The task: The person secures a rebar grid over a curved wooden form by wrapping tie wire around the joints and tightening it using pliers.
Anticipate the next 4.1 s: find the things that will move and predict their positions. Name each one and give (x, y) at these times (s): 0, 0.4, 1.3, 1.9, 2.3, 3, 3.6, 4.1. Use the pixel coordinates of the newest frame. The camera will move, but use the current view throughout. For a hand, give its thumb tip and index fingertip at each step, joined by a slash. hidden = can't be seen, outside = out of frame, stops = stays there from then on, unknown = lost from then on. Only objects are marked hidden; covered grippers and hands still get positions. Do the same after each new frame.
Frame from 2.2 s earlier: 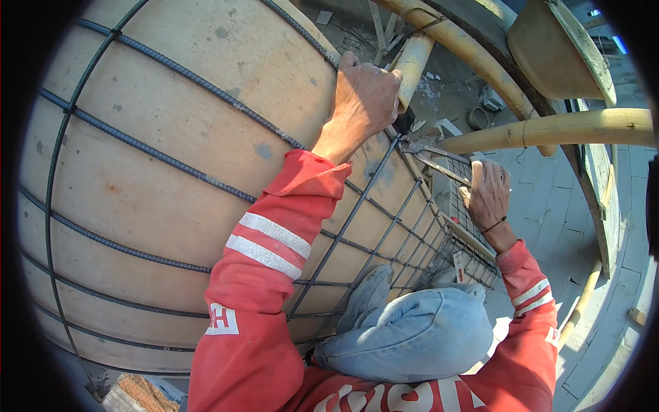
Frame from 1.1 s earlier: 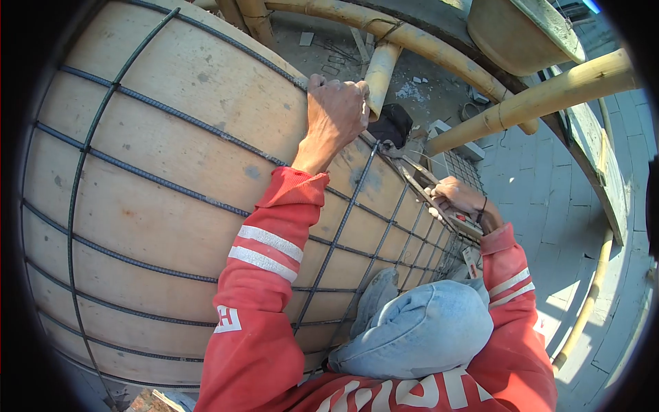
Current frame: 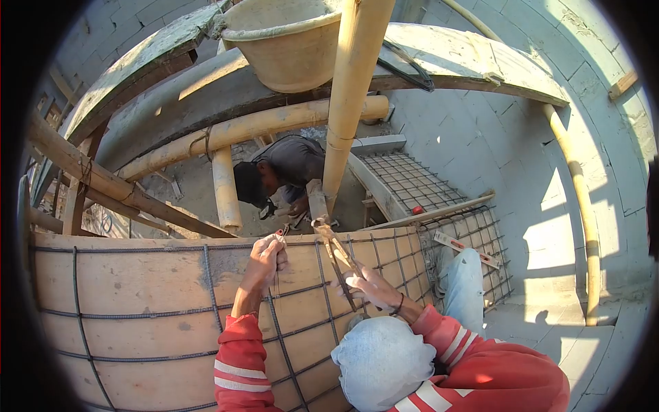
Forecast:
long-handled steel pliers: (335, 252) (440, 58) hidden hidden (424, 57) stops
thin tie wire: (275, 273) (259, 257) (277, 243) (278, 282) (288, 273) (268, 290) (229, 265) (227, 263)
left hand: (281, 237)/(285, 245) (256, 219)/(271, 228) (266, 223)/(278, 225) (251, 271)/(268, 269) (262, 281)/(275, 273) (259, 284)/(262, 279) (181, 250)/(178, 242) (185, 246)/(181, 241)
right hand: (350, 272)/(340, 253) (450, 75)/(453, 61) (298, 256)/(295, 242) (295, 290)/(289, 281) (294, 266)/(291, 263) (275, 292)/(275, 294) (238, 269)/(234, 261) (232, 268)/(228, 259)

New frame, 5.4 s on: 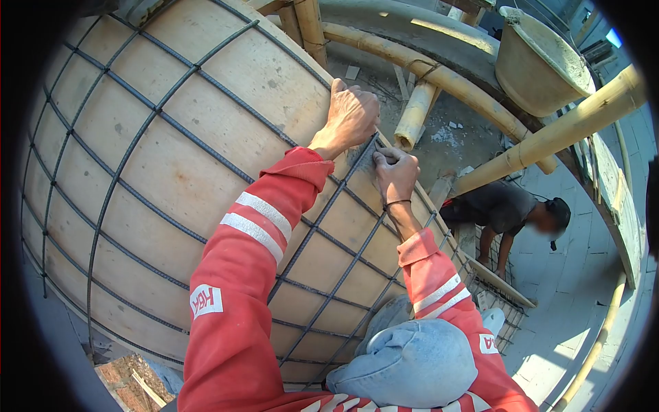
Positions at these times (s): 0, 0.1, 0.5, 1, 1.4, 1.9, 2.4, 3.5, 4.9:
long-handled steel pliers: (592, 156) (592, 156) (592, 156) (592, 156) (592, 156) (592, 156) (592, 156) (620, 244) (413, 134)
thin tie wire: (377, 147) (375, 146) (385, 145) (390, 128) (393, 134) (386, 145) (395, 148) (377, 138) (377, 138)
left hand: (370, 115)/(370, 114) (371, 113)/(372, 112) (380, 133)/(380, 132) (374, 135)/(385, 121) (381, 130)/(389, 102) (385, 135)/(386, 125) (381, 138)/(389, 134) (368, 131)/(370, 126) (364, 121)/(368, 122)
right hand: (378, 152)/(380, 149) (378, 147)/(381, 144) (394, 156)/(396, 155) (396, 127)/(400, 127) (399, 137)/(402, 136) (397, 147)/(398, 150) (454, 164)/(450, 160) (597, 237)/(600, 235) (476, 139)/(456, 135)

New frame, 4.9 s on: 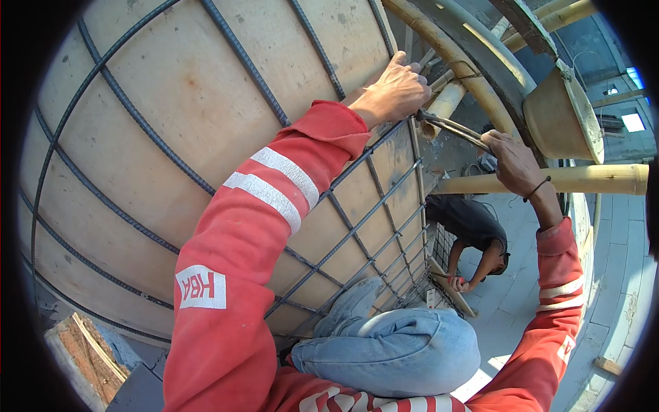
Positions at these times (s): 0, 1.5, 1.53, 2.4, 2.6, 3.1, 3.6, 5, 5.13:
long-handled steel pliers: (454, 129) (437, 161) (437, 160) (439, 160) (443, 154) (444, 148) (446, 149) (434, 161) (436, 161)
right hand: (504, 157)/(487, 146) (439, 207)/(449, 194) (439, 207)/(448, 195) (455, 205)/(452, 199) (463, 192)/(474, 173) (472, 179)/(471, 170) (460, 195)/(470, 175) (449, 196)/(445, 209) (447, 205)/(447, 204)

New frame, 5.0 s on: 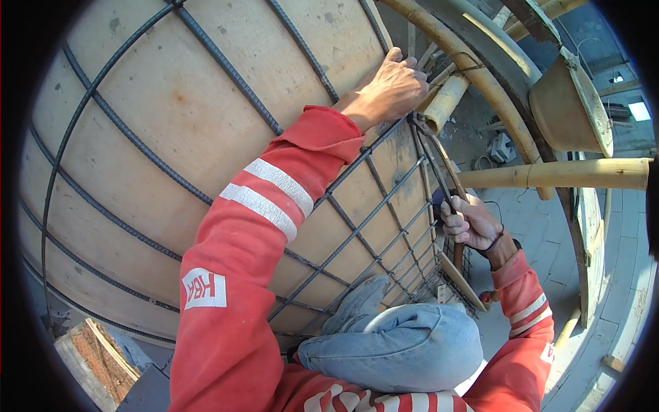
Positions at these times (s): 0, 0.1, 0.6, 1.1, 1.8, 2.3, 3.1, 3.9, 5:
long-handled steel pliers: (436, 159) (438, 158) (446, 149) (439, 153) (433, 157) (429, 160) (430, 167) (483, 186) (434, 246)
thin tie wire: hidden hidden hidden hidden hidden hidden hidden (428, 132) (419, 247)
left hand: (407, 91)/(407, 94) (406, 92)/(407, 94) (406, 92)/(409, 96) (404, 94)/(408, 97) (402, 97)/(409, 95) (402, 98)/(407, 97) (414, 101)/(421, 95) (444, 132)/(448, 118) (425, 239)/(423, 237)
right hand: (452, 195)/(448, 208) (451, 204)/(451, 203) (463, 189)/(479, 181) (453, 196)/(468, 179) (444, 195)/(454, 186) (439, 190)/(430, 201) (456, 189)/(426, 183) (466, 220)/(470, 205) (429, 252)/(438, 244)

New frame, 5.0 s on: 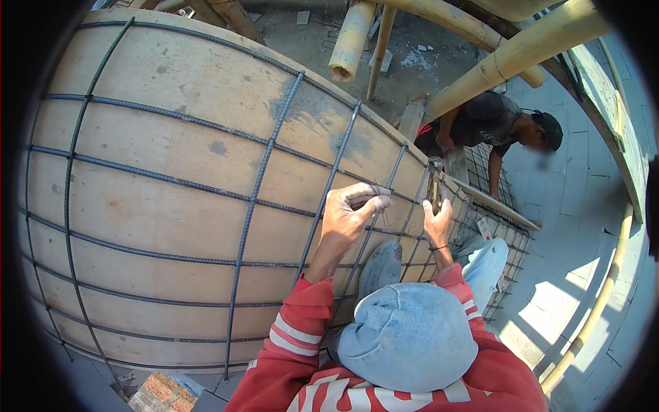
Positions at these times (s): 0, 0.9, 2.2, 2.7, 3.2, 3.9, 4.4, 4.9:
long-handled steel pliers: (437, 188) (418, 173) (424, 182) stops
thin tie wire: (384, 209) (356, 217) (357, 199) (344, 190) (332, 180) (336, 169) stops
left hand: (386, 198)/(385, 195) (366, 213)/(368, 209) (336, 203)/(325, 187) (331, 199)/(319, 179) (317, 171)/(316, 155) (332, 144)/(330, 139) (320, 146)/(323, 139) (330, 156)/(330, 148)
right hand: (428, 199)/(436, 187) (411, 181)/(416, 169) (363, 206)/(362, 204) (349, 196)/(351, 191) (334, 176)/(336, 174) (343, 171)/(346, 172) stops

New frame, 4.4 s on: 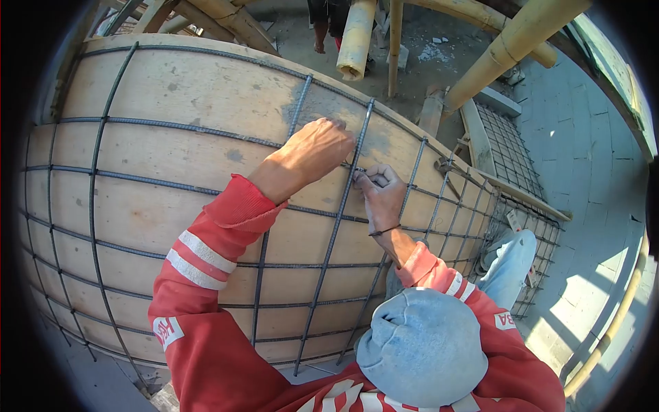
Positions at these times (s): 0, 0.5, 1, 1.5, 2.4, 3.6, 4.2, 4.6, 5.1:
long-handled steel pliers: (448, 176) (448, 176) (448, 176) (448, 176) (448, 176) (454, 172) (444, 164) (442, 153) (435, 175)
left hand: (335, 146)/(338, 139) (346, 156)/(346, 148) (353, 156)/(354, 150) (350, 161)/(353, 154) (353, 175)/(351, 163) (353, 166)/(348, 159) (352, 164)/(349, 160) (353, 159)/(349, 153) (350, 156)/(345, 153)
right hand: (356, 171)/(364, 172) (358, 168)/(367, 173) (355, 177)/(365, 174) (359, 179)/(369, 176) (362, 175)/(364, 161) (452, 176)/(455, 172) (445, 165)/(445, 158) (442, 148)/(444, 142) (419, 178)/(414, 169)

